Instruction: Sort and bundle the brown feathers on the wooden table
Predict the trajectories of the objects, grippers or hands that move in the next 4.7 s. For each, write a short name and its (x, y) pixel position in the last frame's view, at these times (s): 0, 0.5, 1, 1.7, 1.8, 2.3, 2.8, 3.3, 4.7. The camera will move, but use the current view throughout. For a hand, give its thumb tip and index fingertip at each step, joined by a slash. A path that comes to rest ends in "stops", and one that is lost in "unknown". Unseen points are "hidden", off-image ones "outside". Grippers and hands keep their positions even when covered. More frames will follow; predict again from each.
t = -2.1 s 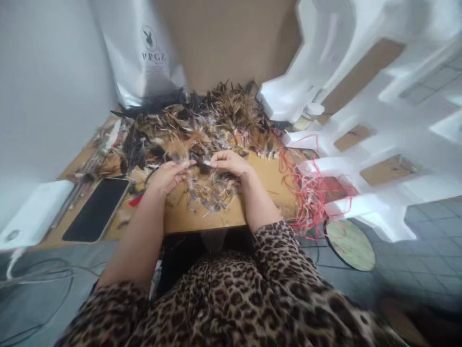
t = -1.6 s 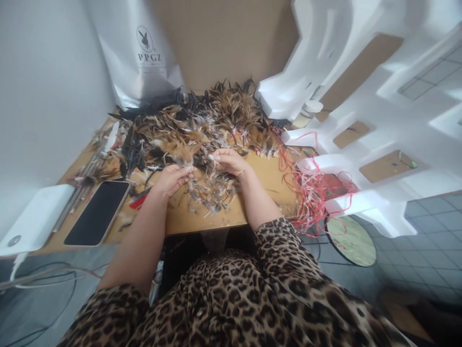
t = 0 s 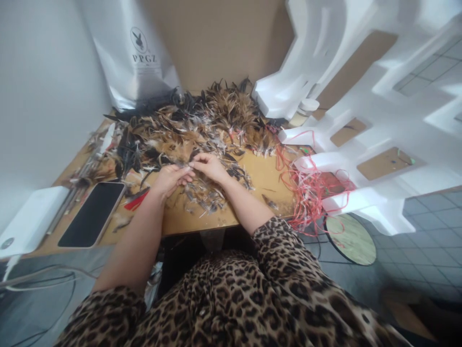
bundle of brown feathers: (180, 154) (175, 154) (169, 151) (150, 149) (150, 149) (157, 149) (159, 149) (163, 150) (173, 152)
left hand: (191, 170)/(192, 172) (186, 167)/(187, 168) (183, 163)/(185, 164) (166, 156)/(166, 156) (167, 156)/(166, 156) (172, 159)/(173, 159) (174, 159)/(175, 160) (176, 160)/(179, 160) (186, 167)/(188, 166)
right hand: (190, 164)/(192, 166) (186, 169)/(187, 160) (202, 164)/(203, 164) (204, 165)/(204, 167) (198, 166)/(202, 164) (199, 158)/(207, 160) (203, 154)/(208, 156) (206, 157)/(205, 153) (191, 158)/(195, 160)

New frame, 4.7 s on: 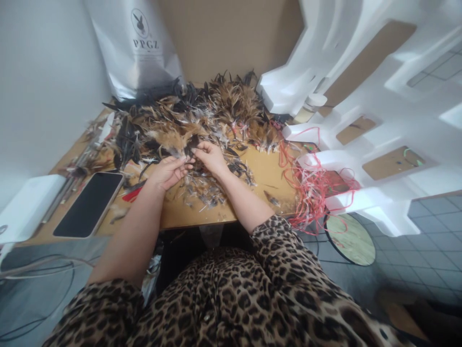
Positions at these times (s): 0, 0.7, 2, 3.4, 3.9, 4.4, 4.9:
bundle of brown feathers: (173, 144) (173, 144) (169, 142) (188, 150) (186, 148) (173, 142) (175, 142)
dark feather with grey down: (192, 145) (195, 143) (192, 161) (196, 153) hidden hidden hidden
left hand: (187, 159)/(188, 158) (186, 158)/(189, 159) (183, 154)/(183, 157) (195, 165)/(194, 170) (193, 163)/(191, 167) (183, 155)/(183, 158) (186, 157)/(186, 159)
right hand: (192, 149)/(196, 152) (192, 151)/(197, 154) (196, 155)/(200, 153) (197, 161)/(199, 162) (200, 155)/(202, 154) (203, 169)/(202, 170) (202, 148)/(205, 151)

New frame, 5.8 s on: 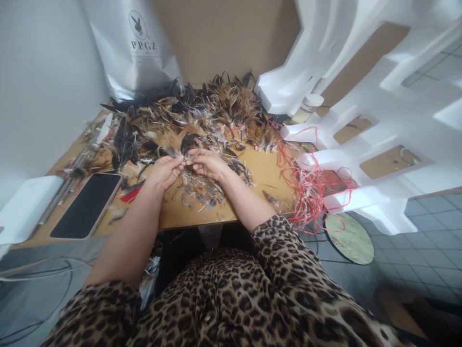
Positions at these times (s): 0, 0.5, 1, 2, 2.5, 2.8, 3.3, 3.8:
bundle of brown feathers: (174, 145) (174, 145) (179, 146) (175, 142) (176, 142) (175, 141) (179, 143) (155, 136)
dark brown feather: hidden hidden hidden hidden hidden (196, 159) (194, 166) (198, 169)
left hand: (185, 158)/(182, 161) (185, 159)/(184, 161) (189, 161)/(188, 165) (185, 157)/(184, 159) (185, 158)/(184, 160) (184, 158)/(180, 162) (187, 159)/(188, 161) (171, 149)/(170, 148)
right hand: (190, 159)/(190, 154) (188, 155)/(193, 158) (189, 155)/(192, 158) (213, 164)/(211, 166) (219, 168)/(217, 169) (204, 164)/(204, 163) (202, 170)/(200, 168) (203, 171)/(201, 168)

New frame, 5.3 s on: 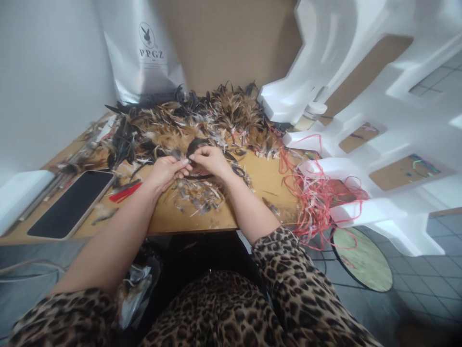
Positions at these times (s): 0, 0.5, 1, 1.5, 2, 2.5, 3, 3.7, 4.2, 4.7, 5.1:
bundle of brown feathers: (180, 146) (175, 143) (174, 143) (178, 146) (179, 147) (171, 143) (172, 144) (178, 146) (180, 146) (183, 146) (170, 140)
glossy green-black feather: hidden hidden (198, 152) (194, 150) (195, 150) (197, 152) (198, 145) (196, 142) (197, 144) (198, 145) (181, 137)
left hand: (189, 162)/(188, 166) (183, 158)/(182, 161) (183, 158)/(184, 158) (189, 166)/(190, 166) (189, 166)/(192, 167) (182, 160)/(182, 160) (184, 160)/(185, 159) (188, 163)/(188, 165) (190, 164)/(190, 166) (190, 164)/(189, 168) (180, 156)/(181, 157)
right hand: (192, 156)/(194, 161) (203, 178)/(203, 177) (200, 147)/(204, 153) (199, 145)/(206, 149) (201, 143)/(205, 147) (226, 129)/(211, 143) (188, 152)/(192, 155) (187, 153)/(192, 158) (187, 156)/(190, 158) (189, 155)/(193, 158) (221, 148)/(221, 150)

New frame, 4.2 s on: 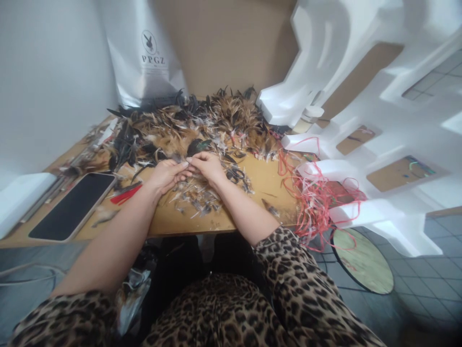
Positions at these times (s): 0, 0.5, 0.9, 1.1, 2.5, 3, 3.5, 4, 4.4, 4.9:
bundle of brown feathers: (181, 148) (184, 149) (171, 142) (168, 141) (186, 145) (186, 144) (184, 145) (187, 145) (190, 143) (176, 139)
glossy green-black feather: (197, 147) (198, 148) (182, 140) (178, 137) (197, 142) (196, 140) (193, 143) hidden hidden hidden
light brown feather: hidden hidden (221, 149) (210, 155) (206, 149) (203, 148) (201, 144) (199, 143) hidden hidden
left hand: (190, 166)/(190, 168) (191, 166)/(190, 170) (181, 158)/(181, 159) (177, 157)/(178, 157) (192, 161)/(194, 160) (194, 159)/(196, 159) (193, 159)/(195, 158) (197, 160)/(196, 162) (197, 162)/(197, 165) (186, 152)/(188, 154)
right hand: (188, 158)/(191, 160) (189, 157)/(194, 161) (221, 151)/(221, 153) (213, 159)/(214, 161) (214, 146)/(211, 141) (196, 153)/(198, 158) (196, 152)/(198, 155) (193, 154)/(196, 157) (195, 154)/(198, 157) (197, 152)/(197, 152)

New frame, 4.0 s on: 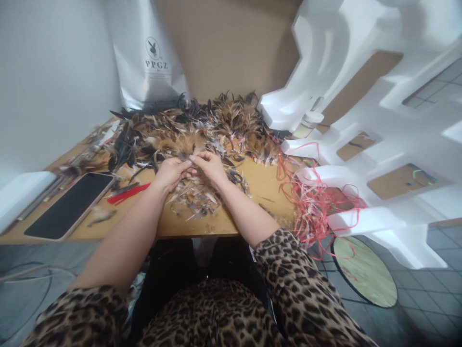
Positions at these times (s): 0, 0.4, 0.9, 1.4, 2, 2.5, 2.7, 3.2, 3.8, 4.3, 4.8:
bundle of brown feathers: (185, 147) (188, 146) (174, 141) (160, 137) (171, 141) (179, 146) (178, 146) (154, 135) (158, 137) (166, 139) (160, 134)
grey-brown feather: hidden hidden hidden hidden hidden hidden hidden hidden (183, 169) (194, 159) (192, 156)
left hand: (194, 163)/(194, 164) (195, 164)/(195, 167) (184, 154)/(186, 156) (174, 149)/(177, 150) (184, 154)/(186, 155) (193, 160)/(194, 161) (193, 160)/(194, 162) (171, 146)/(171, 148) (175, 147)/(175, 150) (180, 151)/(183, 152) (176, 148)/(178, 149)
right hand: (191, 157)/(194, 160) (192, 157)/(196, 160) (195, 154)/(195, 155) (193, 164)/(190, 161) (200, 154)/(200, 155) (193, 155)/(194, 155) (192, 156)/(194, 155) (193, 162)/(192, 163) (182, 173)/(186, 172) (196, 163)/(199, 164) (197, 155)/(200, 159)

